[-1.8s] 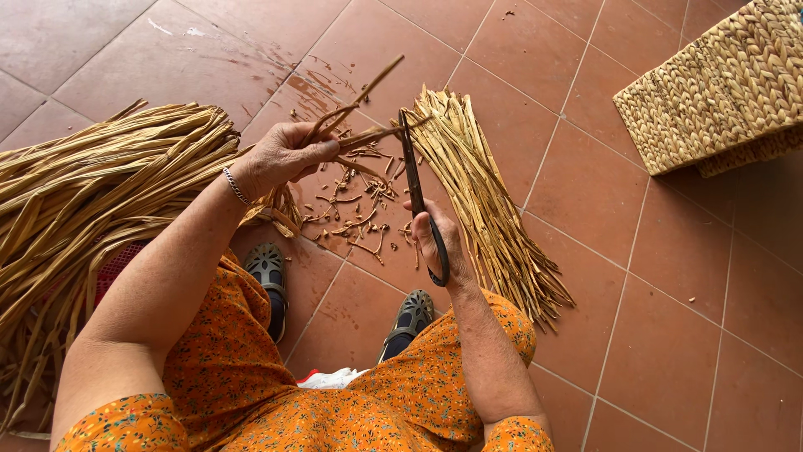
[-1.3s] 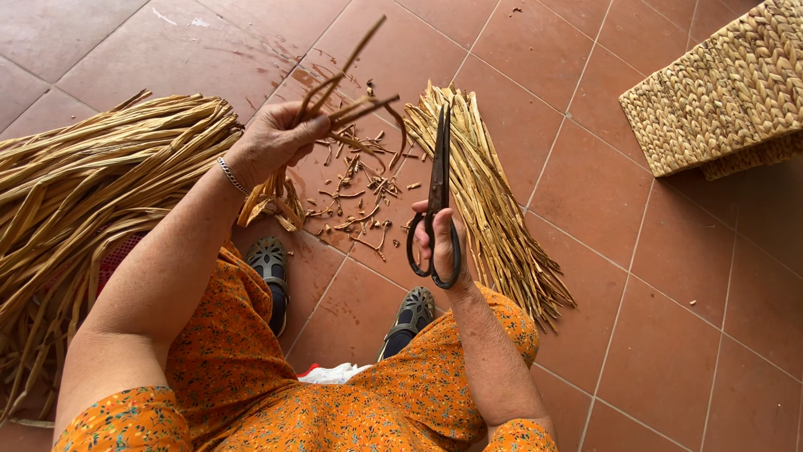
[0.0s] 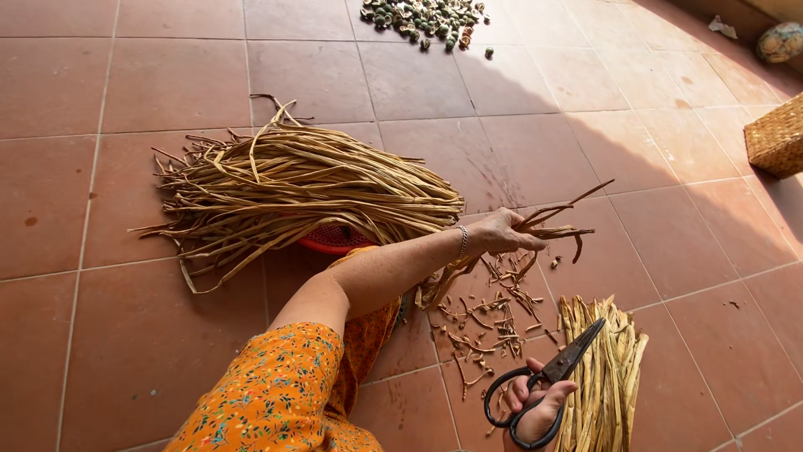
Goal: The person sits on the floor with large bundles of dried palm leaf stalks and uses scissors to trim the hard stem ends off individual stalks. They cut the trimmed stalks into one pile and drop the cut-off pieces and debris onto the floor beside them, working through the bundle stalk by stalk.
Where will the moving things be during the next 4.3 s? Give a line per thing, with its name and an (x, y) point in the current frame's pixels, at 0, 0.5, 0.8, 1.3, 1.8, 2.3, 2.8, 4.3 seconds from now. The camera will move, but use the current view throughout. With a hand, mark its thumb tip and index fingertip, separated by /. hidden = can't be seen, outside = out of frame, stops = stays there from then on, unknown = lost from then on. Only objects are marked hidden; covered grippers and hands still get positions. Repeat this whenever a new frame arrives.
large black scissors: (548, 375) (522, 363) (519, 358) (530, 353) (537, 362) (547, 365) (545, 362) (550, 358)
right hand: (577, 385)/(530, 361) (544, 371)/(505, 352) (542, 368)/(501, 342) (548, 368)/(514, 337) (552, 378)/(523, 343) (561, 383)/(531, 344) (555, 383)/(530, 344) (556, 373)/(539, 337)

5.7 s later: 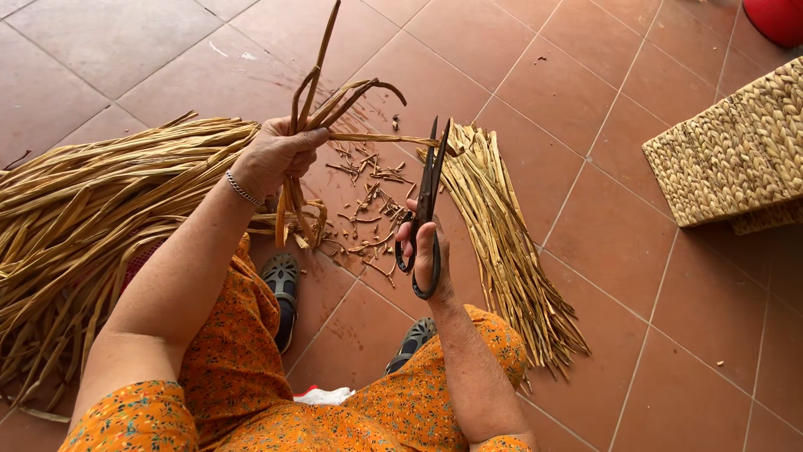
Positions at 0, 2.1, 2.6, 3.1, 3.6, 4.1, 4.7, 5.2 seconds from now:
large black scissors: (424, 210) (653, 381) (633, 375) (656, 398) (676, 413) (624, 304) (471, 196) (427, 174)
small bunch of dried stalks: (295, 147) hidden hidden hidden (524, 241) hidden hidden hidden
right hand: (434, 226)/(409, 204) (629, 372)/(621, 358) (607, 373)/(605, 363) (632, 397)/(624, 381) (647, 409)/(638, 390) (604, 316)/(589, 298) (452, 199)/(453, 199) (408, 177)/(411, 181)

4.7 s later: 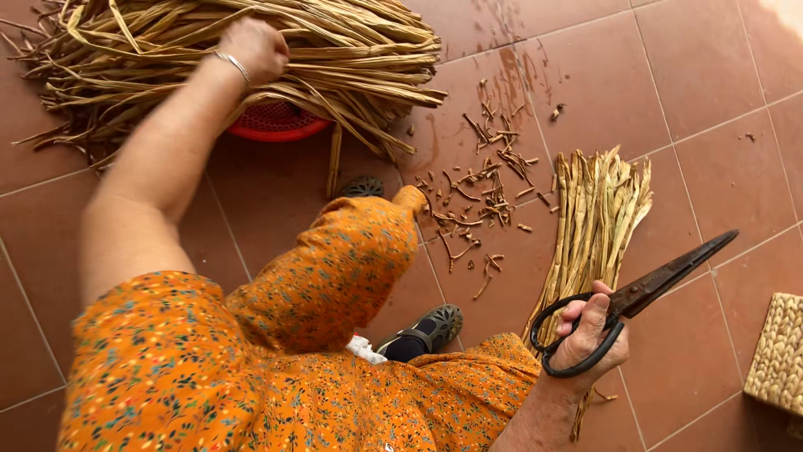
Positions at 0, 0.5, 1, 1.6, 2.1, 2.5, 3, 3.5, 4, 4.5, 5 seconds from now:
large black scissors: (620, 304) (595, 256) (587, 249) (584, 235) (587, 228) (598, 225) (623, 256) (544, 260) (550, 272) (548, 273) (561, 282)
small bunch of dried stalks: hidden hidden (298, 41) (294, 41) outside (471, 40) (544, 256) (519, 231) (495, 220) (491, 232) (490, 226)
left hand: (287, 54)/(288, 50) (322, 85)/(323, 60) (320, 55)/(326, 46) (328, 52)/(332, 46) outside (532, 40)/(502, 43) (505, 276)/(519, 250) (558, 180)/(564, 168) (549, 201)/(550, 193) (545, 228)/(549, 211) (548, 203)/(551, 193)
right hand: (602, 297)/(595, 287) (577, 249)/(570, 245) (567, 242)/(562, 239) (559, 231)/(559, 226) (565, 222)/(559, 222) (596, 234)/(575, 207) (574, 241)/(595, 235) (494, 273)/(513, 257) (541, 292)/(538, 255) (541, 294)/(528, 260) (540, 297)/(535, 270)

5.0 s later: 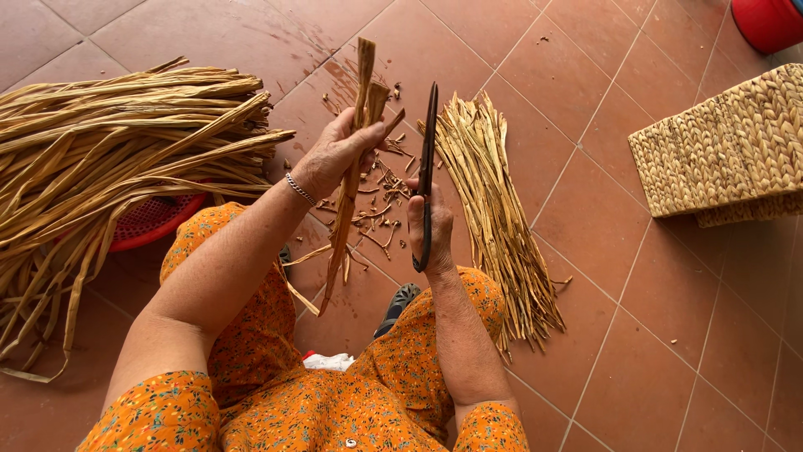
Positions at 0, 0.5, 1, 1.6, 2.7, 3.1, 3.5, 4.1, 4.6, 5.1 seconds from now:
large black scissors: (425, 180) (411, 178) (413, 177) (404, 178) (415, 176) (418, 178) (424, 173) (419, 175) (450, 168) (460, 154)
small bunch of dried stalks: (353, 169) (356, 168) (357, 169) (359, 168) (358, 164) (363, 167) (364, 166) (366, 173) (377, 180) (382, 196)
left hand: (377, 127)/(379, 121) (381, 143)/(380, 127) (387, 156)/(384, 149) (381, 142)/(380, 128) (385, 149)/(391, 157) (384, 154)/(390, 163) (385, 156)/(391, 162) (389, 164)/(393, 166) (393, 160)/(395, 162) (405, 166)/(411, 163)
right hand: (413, 195)/(409, 185) (410, 194)/(402, 177) (406, 192)/(400, 187) (399, 194)/(392, 185) (411, 189)/(402, 183) (416, 188)/(403, 192) (417, 190)/(414, 173) (412, 189)/(408, 185) (417, 173)/(429, 165) (419, 162)/(433, 152)

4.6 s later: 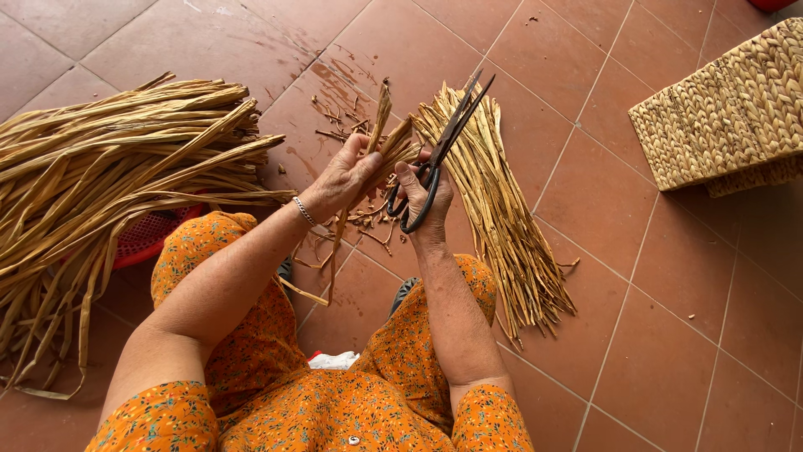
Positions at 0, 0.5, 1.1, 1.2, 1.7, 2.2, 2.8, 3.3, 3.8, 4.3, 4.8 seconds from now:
large black scissors: (435, 157) (444, 142) (442, 141) (444, 140) (454, 162) (411, 249) (392, 279) (444, 205) (462, 209) (400, 232) (428, 213)
small bunch of dried stalks: (364, 176) (371, 191) (374, 193) (381, 194) (369, 176) (332, 149) (321, 150) (338, 173) (347, 176) (318, 158) (322, 159)
left hand: (378, 154)/(381, 155) (392, 159)/(399, 155) (400, 177)/(406, 165) (402, 182)/(400, 164) (349, 142)/(375, 163) (298, 51)/(308, 59) (327, 61)/(342, 65) (384, 161)/(383, 154) (385, 167)/(387, 166) (353, 118)/(354, 127) (346, 122)/(357, 131)
right hand: (402, 165)/(415, 156) (404, 153)/(417, 142) (403, 153)/(419, 145) (410, 151)/(425, 145) (417, 177)/(422, 163) (400, 291)/(401, 265) (391, 304)/(388, 272) (436, 228)/(444, 200) (460, 220)/(442, 215) (424, 233)/(381, 241) (443, 214)/(403, 221)

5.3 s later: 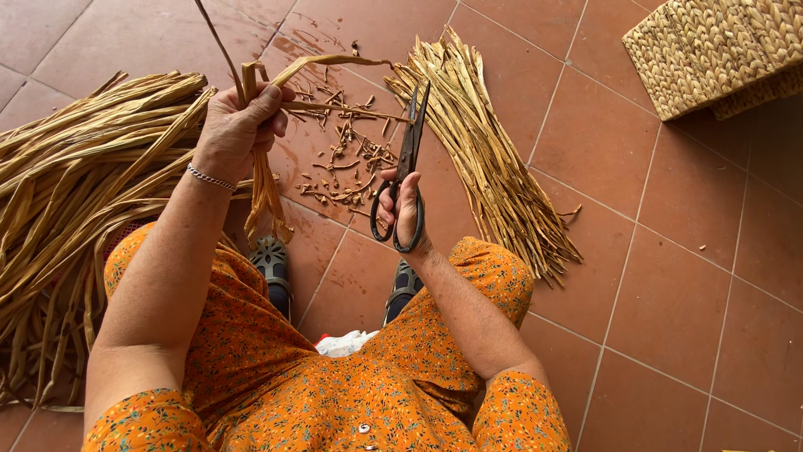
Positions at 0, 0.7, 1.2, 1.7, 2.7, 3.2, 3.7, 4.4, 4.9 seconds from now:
large black scissors: (405, 167) (405, 153) (429, 146) (385, 161) (400, 213) (507, 222) (490, 259) (475, 263) (446, 213)
small bunch of dried stalks: (257, 132) (227, 125) (216, 128) (232, 127) (241, 136) hidden hidden (485, 141) hidden
left hand: (275, 89)/(290, 98) (241, 93)/(259, 101) (228, 99)/(246, 108) (240, 74)/(260, 86) (269, 104)/(271, 76) unknown
right hand: (419, 176)/(381, 178) (435, 153)/(383, 157) (450, 147)/(407, 157) (362, 182)/(395, 162) (382, 229)/(417, 223) (489, 230)/(512, 235) (478, 274)/(502, 261) (468, 284)/(490, 267) (435, 233)/(458, 216)

